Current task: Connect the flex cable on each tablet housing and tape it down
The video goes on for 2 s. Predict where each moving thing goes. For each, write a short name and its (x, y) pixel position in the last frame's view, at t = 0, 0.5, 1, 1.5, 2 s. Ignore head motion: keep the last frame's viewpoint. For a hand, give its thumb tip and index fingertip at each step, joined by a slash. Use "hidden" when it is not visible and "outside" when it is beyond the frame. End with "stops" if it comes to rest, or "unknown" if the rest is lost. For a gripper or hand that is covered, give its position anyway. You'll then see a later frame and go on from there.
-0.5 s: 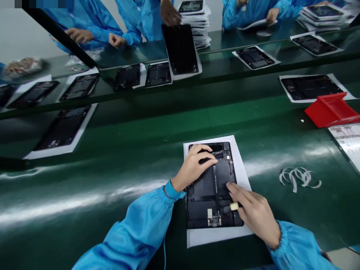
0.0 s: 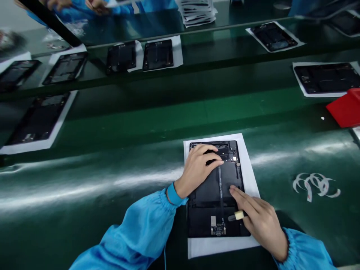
black tweezers with cream band: (238, 215) (238, 215) (233, 237) (246, 184) (243, 176)
left hand: (221, 161)/(221, 162) (223, 162)/(221, 162) (222, 162)/(220, 156) (177, 202)/(175, 183) (195, 201)/(194, 189)
right hand: (251, 209)/(230, 190) (251, 208)/(229, 188) (243, 218)/(220, 200) (248, 175)/(238, 161) (245, 169)/(239, 157)

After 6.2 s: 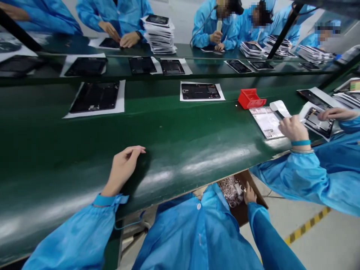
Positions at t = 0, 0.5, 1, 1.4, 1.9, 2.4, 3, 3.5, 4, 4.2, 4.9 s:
black tablet housing on white paper: (201, 91) (201, 91) (201, 91) (201, 91) (201, 91) (182, 83) (162, 119) (173, 151) stops
black tweezers with cream band: hidden hidden hidden (249, 175) (200, 132) (203, 127) (202, 131) (209, 129) (198, 125) stops
left hand: (140, 149)/(143, 154) (145, 150)/(149, 154) (149, 150)/(151, 155) (151, 138)/(153, 137) (153, 100)/(152, 100) (160, 92)/(160, 94) (157, 136)/(156, 135) (165, 170)/(172, 184) (180, 126)/(182, 128) (178, 128)/(180, 129) (177, 129)/(178, 132)
right hand: (278, 119)/(273, 119) (239, 182)/(240, 181) (242, 176)/(242, 176) (238, 166)/(232, 167) (196, 126)/(193, 131) (201, 121)/(196, 127) (199, 126)/(195, 130) (202, 121)/(198, 126) (188, 127)/(190, 127) (187, 128)/(188, 128) (187, 128)/(187, 128)

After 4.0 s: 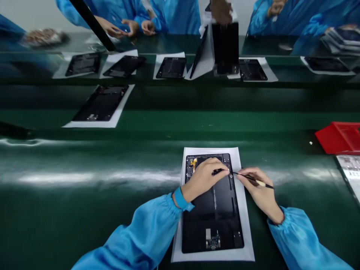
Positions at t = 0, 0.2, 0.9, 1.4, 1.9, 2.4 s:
black tweezers with cream band: (256, 181) (254, 182) (253, 180) (253, 180) (250, 176) (252, 179)
left hand: (229, 172)/(230, 173) (225, 172)/(226, 173) (222, 173)/(223, 175) stops
right hand: (239, 177)/(241, 176) (238, 178)/(239, 179) (237, 177)/(238, 177) (237, 177)/(238, 177) (233, 174)/(234, 174) (236, 176)/(236, 178)

